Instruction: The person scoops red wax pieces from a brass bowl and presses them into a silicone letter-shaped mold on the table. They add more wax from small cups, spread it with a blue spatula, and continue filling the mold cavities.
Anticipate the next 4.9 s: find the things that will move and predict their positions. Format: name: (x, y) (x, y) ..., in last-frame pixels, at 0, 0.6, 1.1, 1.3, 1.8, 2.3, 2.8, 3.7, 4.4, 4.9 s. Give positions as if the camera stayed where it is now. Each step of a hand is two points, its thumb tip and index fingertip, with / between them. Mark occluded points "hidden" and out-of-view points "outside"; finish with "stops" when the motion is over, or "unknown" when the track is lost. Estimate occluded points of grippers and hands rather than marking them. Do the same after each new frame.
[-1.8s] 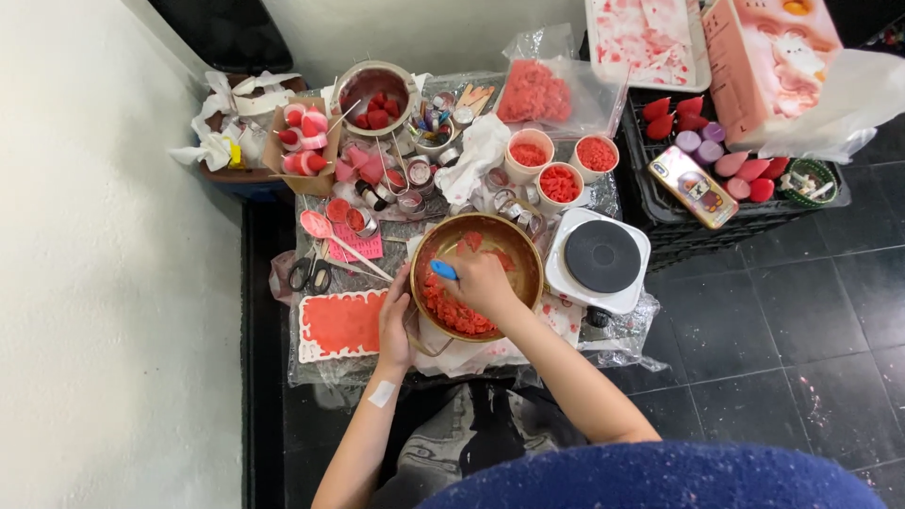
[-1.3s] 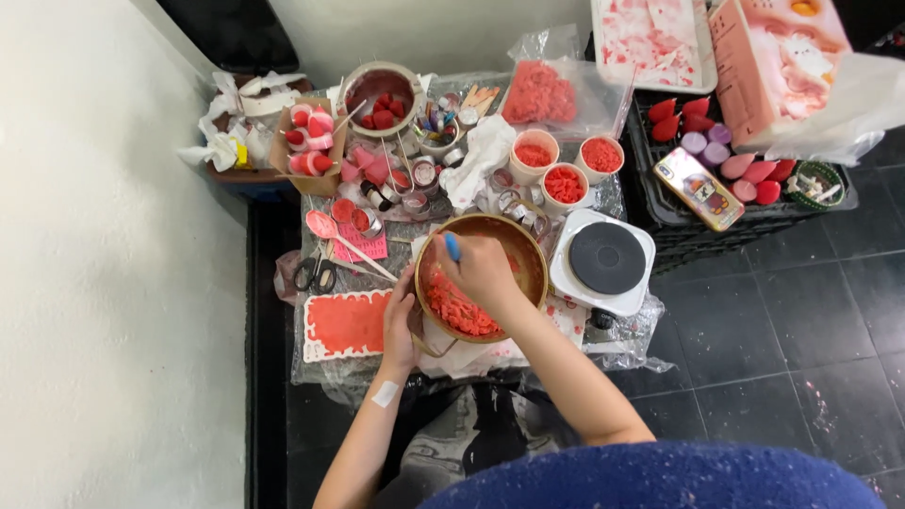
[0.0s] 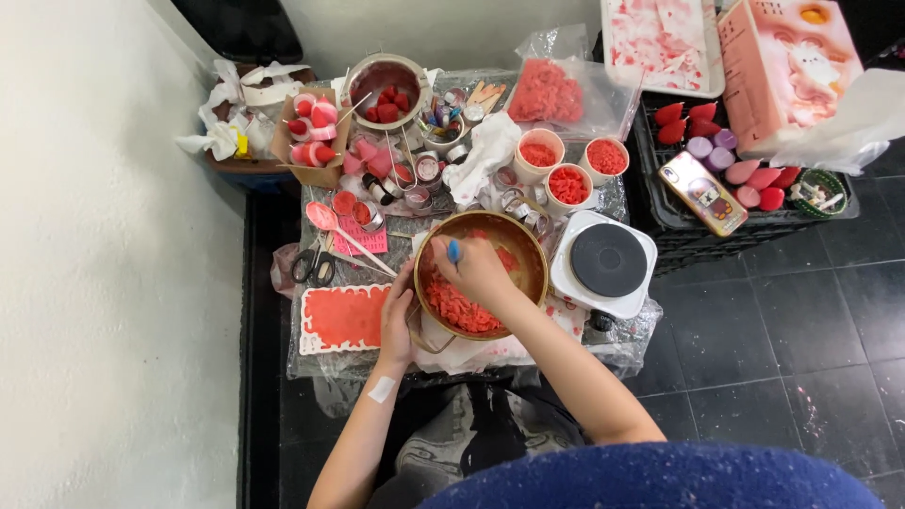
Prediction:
blue silicone spatula: (454, 253) (541, 266) (515, 293) (490, 280) (485, 253) (471, 259) (486, 251) (530, 272) (512, 259) (511, 261)
right hand: (434, 244)/(442, 256) (531, 251)/(530, 281) (503, 273)/(492, 289) (482, 255)/(482, 275) (465, 238)/(470, 256) (457, 240)/(465, 249) (464, 238)/(465, 259) (511, 257)/(510, 277) (494, 241)/(495, 263) (497, 238)/(502, 252)

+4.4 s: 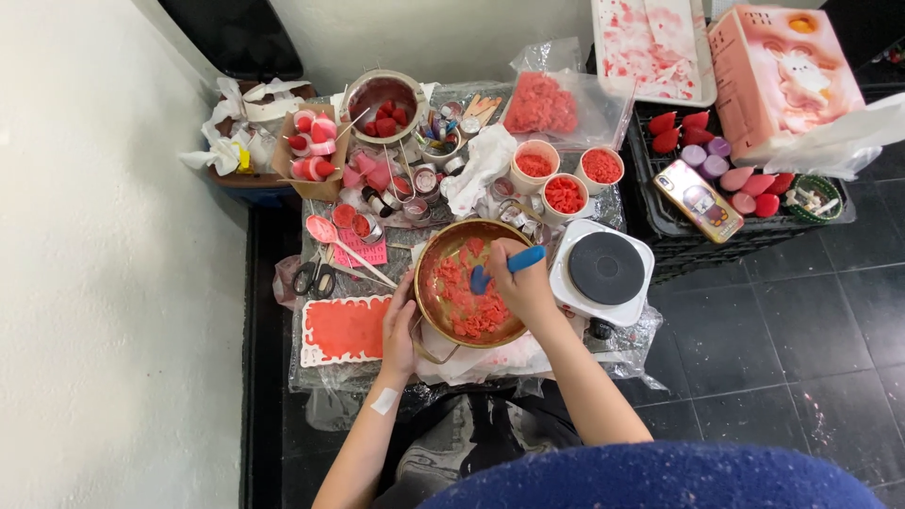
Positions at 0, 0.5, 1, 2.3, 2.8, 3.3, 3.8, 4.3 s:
blue silicone spatula: (509, 266) (508, 267) (513, 249) (495, 257) (540, 250) (476, 262) (463, 275) (489, 267)
left hand: (412, 302)/(412, 272) (411, 303)/(412, 272) (415, 303)/(411, 272) (434, 309)/(418, 272) stops
right hand: (491, 249)/(492, 270) (494, 245)/(499, 259) (498, 228)/(496, 248) (479, 258)/(481, 260) (525, 235)/(527, 247) (458, 251)/(468, 260) (455, 259)/(464, 266) (464, 259)/(472, 269)

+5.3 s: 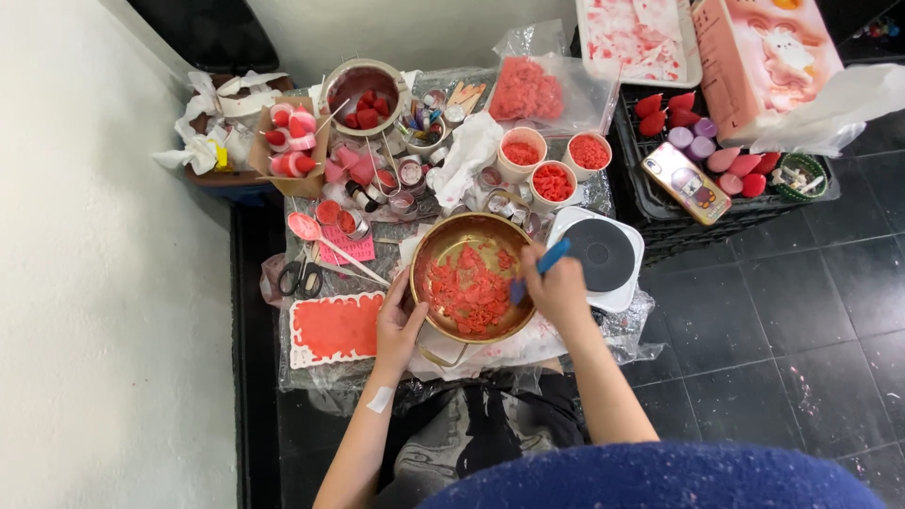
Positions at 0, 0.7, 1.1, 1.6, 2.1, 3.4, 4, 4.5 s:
blue silicone spatula: (542, 266) (527, 295) (532, 287) (523, 315) (515, 309) (509, 276) (488, 282) (504, 294)
right hand: (524, 255)/(522, 272) (513, 285)/(508, 297) (521, 269)/(518, 276) (504, 299)/(502, 313) (501, 302)/(503, 301) (489, 258)/(486, 275) (476, 264)/(476, 278) (482, 271)/(482, 295)

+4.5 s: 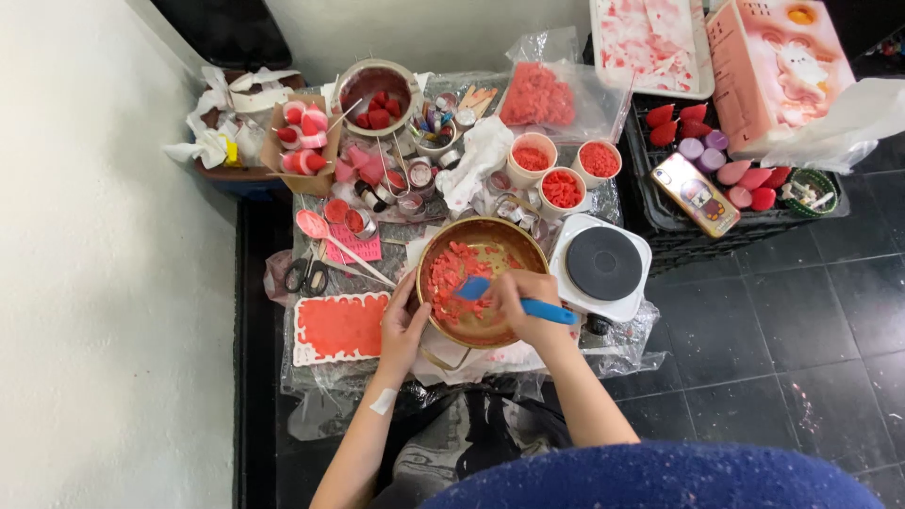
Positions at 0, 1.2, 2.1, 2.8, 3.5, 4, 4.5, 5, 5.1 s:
blue silicone spatula: (516, 301) (545, 317) (548, 316) (549, 312) (550, 324) (546, 326) (547, 330) (564, 318) (562, 317)
left hand: (428, 304)/(415, 271) (462, 291)/(457, 289) (461, 297)/(449, 283) (473, 309)/(470, 303) (468, 298)/(471, 285) (465, 298)/(468, 286) (469, 294)/(462, 289) (447, 289)/(438, 287) (450, 293)/(438, 291)
right hand: (495, 277)/(494, 301) (557, 300)/(525, 312) (572, 301)/(537, 316) (579, 295)/(543, 313) (550, 313)/(535, 315) (541, 324)/(536, 315) (540, 331)/(534, 323) (562, 298)/(548, 295) (559, 295)/(544, 292)

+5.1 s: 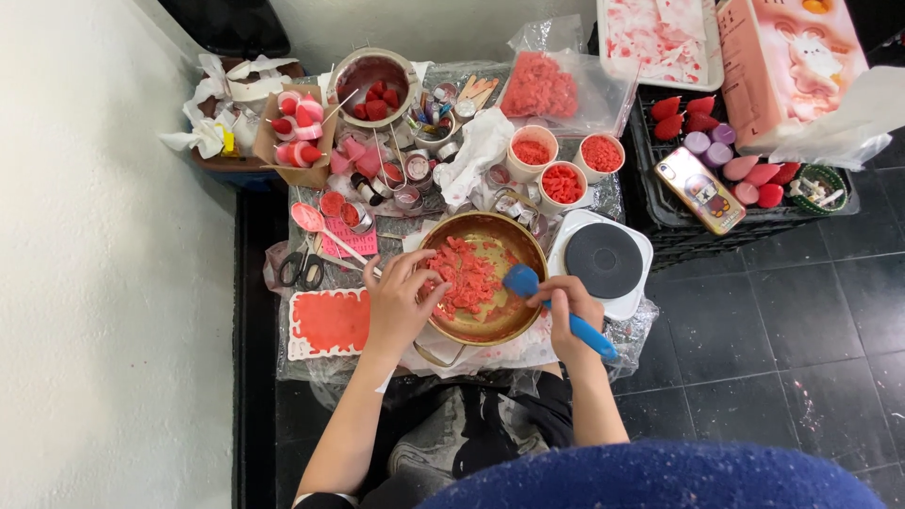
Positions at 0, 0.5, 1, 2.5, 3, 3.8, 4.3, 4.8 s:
blue silicone spatula: (560, 311) (567, 302) (567, 289) (564, 282) (562, 296) (499, 320) (502, 283) (469, 272)
left hand: (447, 287)/(435, 284) (438, 283)/(432, 274) (427, 286)/(429, 278) (418, 291)/(416, 259) (413, 290)/(405, 255) stops
right hand: (557, 289)/(542, 286) (573, 277)/(549, 285) (560, 264)/(543, 271) (558, 259)/(543, 280) (555, 271)/(541, 297) (475, 305)/(473, 318) (479, 266)/(478, 284) (458, 248)/(459, 273)

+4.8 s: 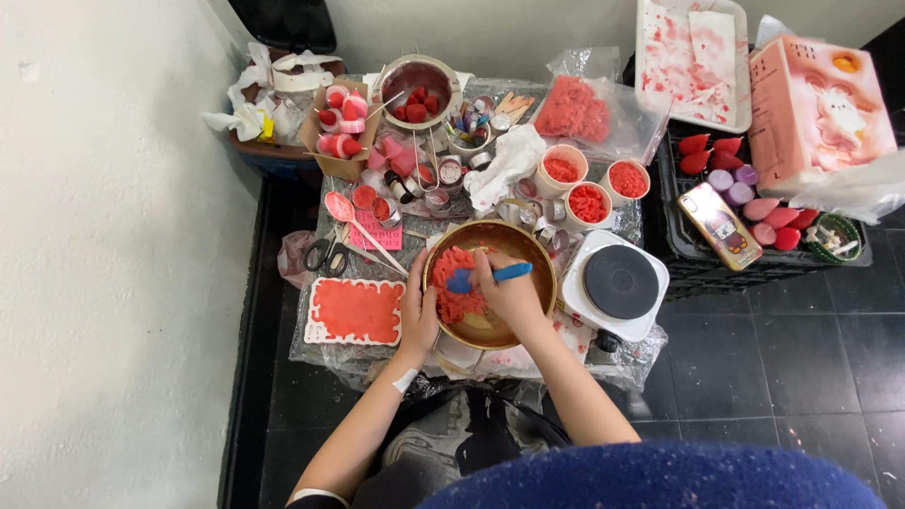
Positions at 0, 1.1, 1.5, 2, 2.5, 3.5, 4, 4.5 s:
blue silicone spatula: (489, 276) (500, 257) (539, 278) (500, 302) (544, 290) (522, 300) (528, 287) (503, 272)
right hand: (482, 252)/(479, 276) (476, 244)/(476, 268) (507, 265)/(503, 286) (479, 281)/(481, 300) (518, 269)/(511, 300) (493, 288)/(493, 311) (518, 261)/(510, 288) (468, 261)/(467, 276)

